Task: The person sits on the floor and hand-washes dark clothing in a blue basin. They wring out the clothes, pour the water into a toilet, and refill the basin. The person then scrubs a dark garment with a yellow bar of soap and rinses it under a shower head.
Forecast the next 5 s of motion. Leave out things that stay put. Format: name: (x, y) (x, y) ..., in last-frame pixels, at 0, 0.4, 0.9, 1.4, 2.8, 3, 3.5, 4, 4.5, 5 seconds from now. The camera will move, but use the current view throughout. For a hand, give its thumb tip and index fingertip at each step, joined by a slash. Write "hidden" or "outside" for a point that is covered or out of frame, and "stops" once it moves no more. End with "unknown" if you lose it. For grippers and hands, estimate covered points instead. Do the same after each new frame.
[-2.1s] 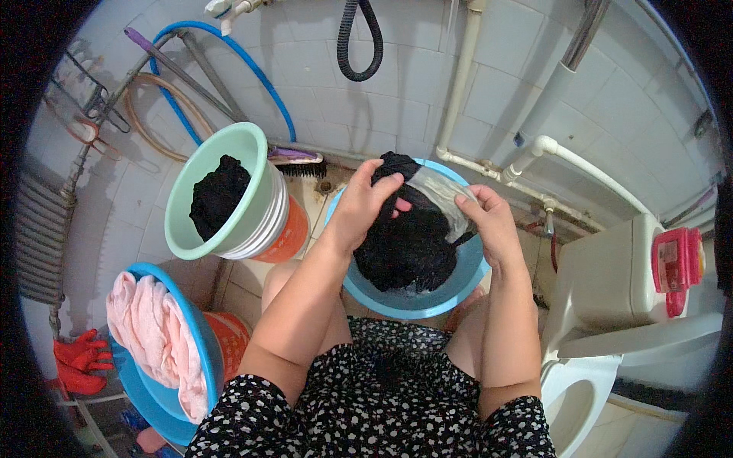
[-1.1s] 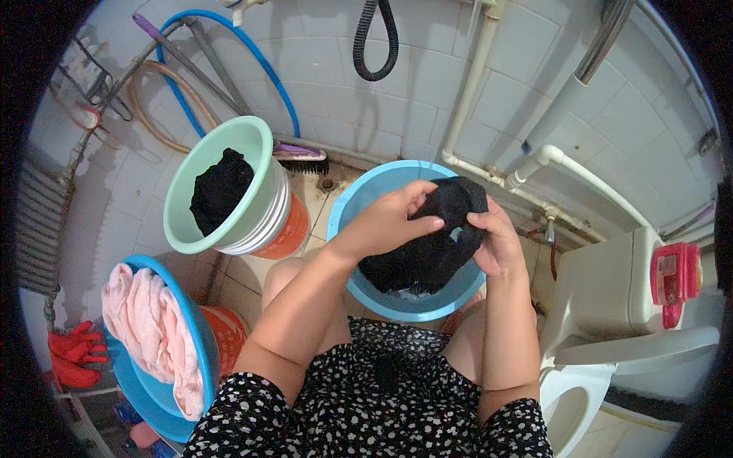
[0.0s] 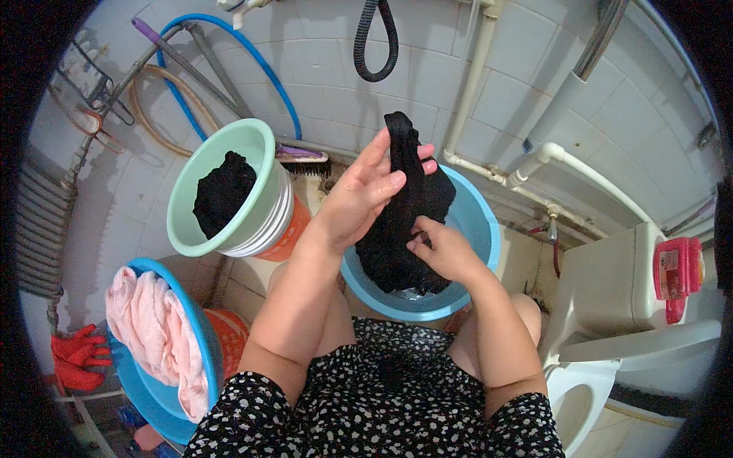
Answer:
black underwear with grey lining: (410, 195) (394, 196) (407, 191) (398, 193) (329, 169) (338, 169) (356, 171) (405, 185) (385, 178) (376, 190)
wet black clothing bundle: (399, 266) (399, 266) (399, 266) (399, 266) (407, 247) (417, 250) (408, 254) (412, 263) stops
left hand: (408, 179)/(410, 128) (394, 164)/(372, 114) (363, 136)/(354, 122) (347, 128)/(354, 126) (300, 128)/(313, 126) (312, 128)/(325, 128) (337, 130)/(348, 131) (367, 138)/(381, 133) (331, 136)/(338, 132) (360, 150)/(368, 145)
right hand: (410, 247)/(415, 228) (426, 246)/(439, 247) (485, 198)/(489, 199) (475, 216)/(478, 198) (428, 225)/(423, 226) (440, 222)/(451, 219) (407, 273)/(419, 230) (411, 238)/(415, 198) (488, 197)/(479, 182) (451, 237)/(443, 228)

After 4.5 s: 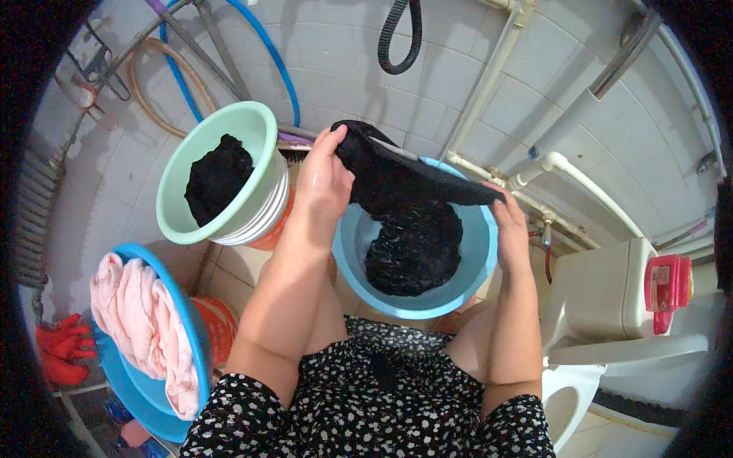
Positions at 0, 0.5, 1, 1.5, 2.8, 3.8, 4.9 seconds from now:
black underwear with grey lining: (395, 174) (386, 186) (404, 190) (437, 218) (434, 229) (430, 211) (436, 210)
left hand: (344, 126)/(352, 123) (374, 143)/(381, 139) (356, 134)/(380, 132) (409, 199)/(412, 187) (430, 201)/(437, 194) (402, 173)/(429, 179) (394, 168)/(424, 168)
right hand: (494, 201)/(486, 186) (455, 238)/(447, 228) (428, 220)/(428, 219) (464, 200)/(459, 196) (443, 211)/(446, 199) (467, 217)/(468, 199) (490, 189)/(461, 189)

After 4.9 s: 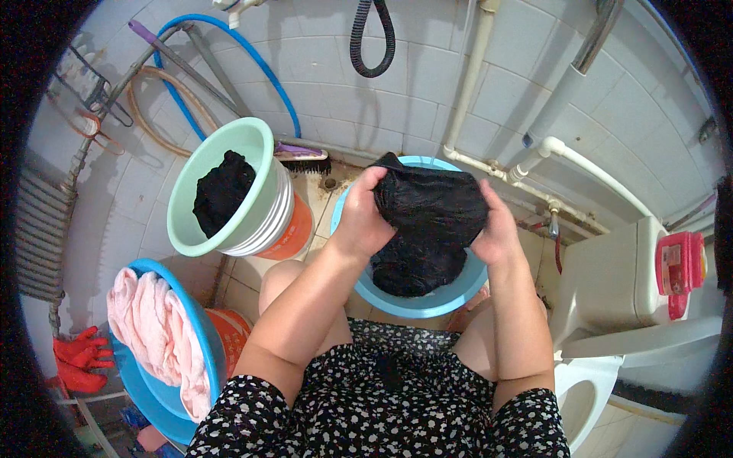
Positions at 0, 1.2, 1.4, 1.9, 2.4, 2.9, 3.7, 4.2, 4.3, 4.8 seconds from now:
black underwear with grey lining: (427, 206) (407, 208) (413, 211) (445, 219) (433, 206) (406, 224) (452, 208) (448, 226) (438, 223) (381, 193)
left hand: (380, 168)/(409, 166) (391, 175)/(403, 174) (382, 177)/(388, 175) (425, 206)/(427, 196) (359, 177)/(376, 162) (400, 197)/(413, 195) (446, 253)/(449, 249) (426, 209)/(438, 211) (410, 202)/(421, 200) (367, 168)/(384, 152)
right hand: (482, 180)/(453, 183) (446, 219)/(429, 209) (473, 196)/(441, 193) (486, 185)/(449, 185) (492, 191)/(488, 200) (436, 215)/(423, 203) (460, 226)/(466, 173) (464, 224)/(455, 185) (459, 220)/(452, 191) (402, 254)/(403, 244)

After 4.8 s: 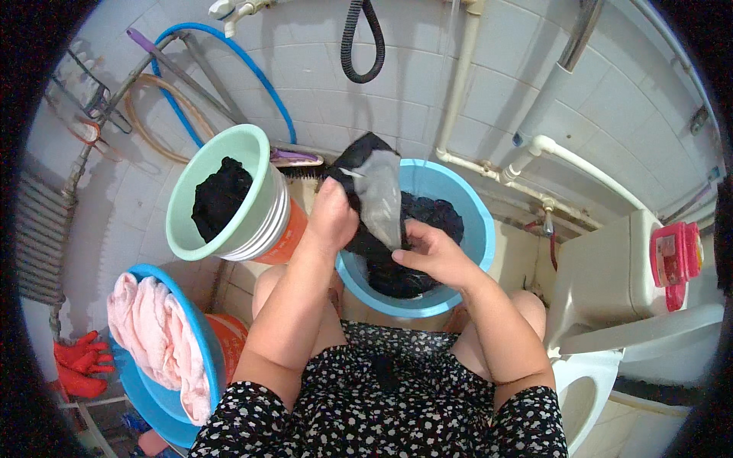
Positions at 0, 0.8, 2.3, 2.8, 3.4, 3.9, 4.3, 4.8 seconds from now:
black underwear with grey lining: (373, 195) (398, 198) (440, 227) (434, 228) (449, 228) (392, 192) (345, 173) (335, 173)
yellow bar of soap: hidden hidden hidden (689, 244) hidden (423, 205) (455, 206) (420, 217)
left hand: (359, 171)/(375, 155) (385, 181)/(401, 164) (434, 203)/(459, 205) (429, 204)/(449, 208) (440, 205)/(472, 207) (396, 180)/(425, 166) (333, 162)/(357, 146) (304, 158)/(332, 141)
right hand: (395, 254)/(396, 244) (434, 226)/(412, 206) (695, 210)/(695, 198) (690, 254)/(686, 228) unknown

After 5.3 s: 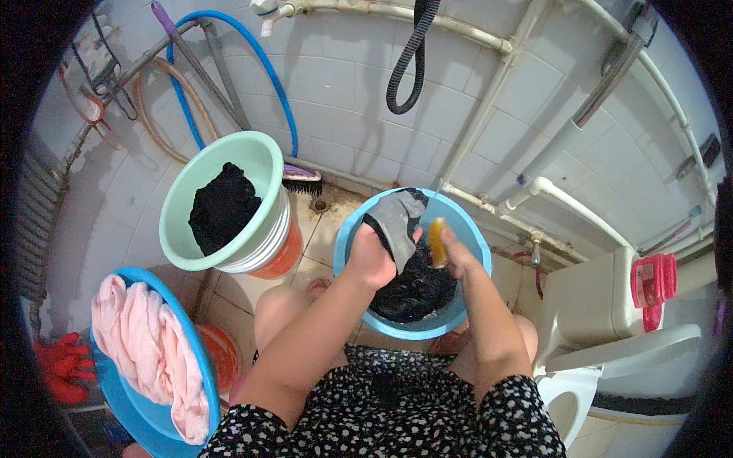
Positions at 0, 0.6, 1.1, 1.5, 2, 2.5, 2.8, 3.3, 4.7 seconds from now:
black underwear with grey lining: (396, 222) (418, 220) (411, 242) (434, 263) (413, 220) (413, 229) (414, 233) (405, 249) (427, 235)
yellow bar of soap: (438, 243) (391, 249) (431, 221) (455, 216) (461, 275) (422, 284) (415, 291) (446, 303) (464, 326)
left hand: (385, 208)/(405, 196) (424, 239)/(439, 231) (422, 241)/(441, 234) (447, 252)/(457, 245) (409, 213)/(423, 209) (414, 230)/(424, 233) (416, 241)/(423, 247) (390, 232)/(378, 231) (408, 216)/(418, 221)
right hand: (442, 230)/(442, 223) (390, 269)/(391, 232) (405, 243)/(422, 205) (461, 221)/(456, 207) (455, 279)/(443, 250) (417, 311)/(422, 250) (411, 317)/(415, 253) (438, 320)/(427, 284) (456, 356)/(440, 292)

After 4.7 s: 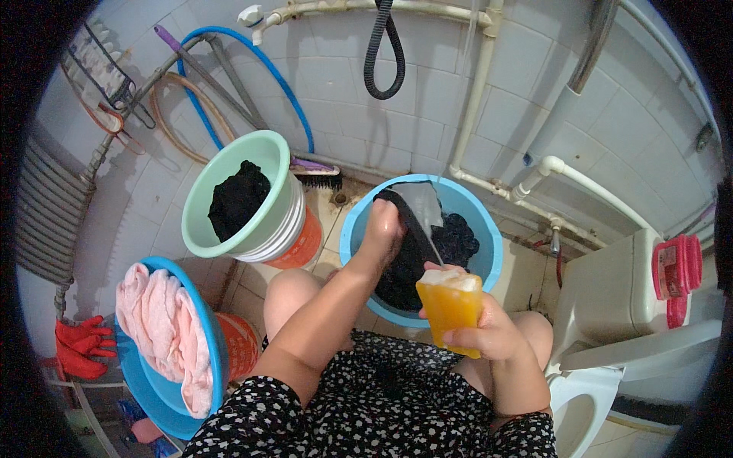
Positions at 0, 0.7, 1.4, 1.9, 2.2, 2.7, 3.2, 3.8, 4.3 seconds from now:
black underwear with grey lining: (419, 215) (439, 230) (422, 208) (406, 189) (394, 188) (401, 192) (400, 191) (399, 191) (409, 196)
yellow bar of soap: (451, 309) (504, 213) (429, 200) (457, 253) (427, 291) (419, 278) stops
left hand: (406, 199)/(418, 204) (403, 195)/(451, 204) (397, 206)/(440, 201) (352, 189)/(427, 182) (354, 199)/(410, 176) (363, 216)/(416, 180) (337, 192)/(409, 169) (345, 182)/(412, 170) (366, 197)/(421, 181)
right hand: (442, 341)/(427, 272) (468, 227)/(513, 183) (412, 222)/(442, 173) (465, 237)/(450, 210) (419, 308)/(408, 249) (413, 301)/(406, 247) (410, 296)/(402, 245) (419, 299)/(408, 249) (416, 298)/(405, 246)

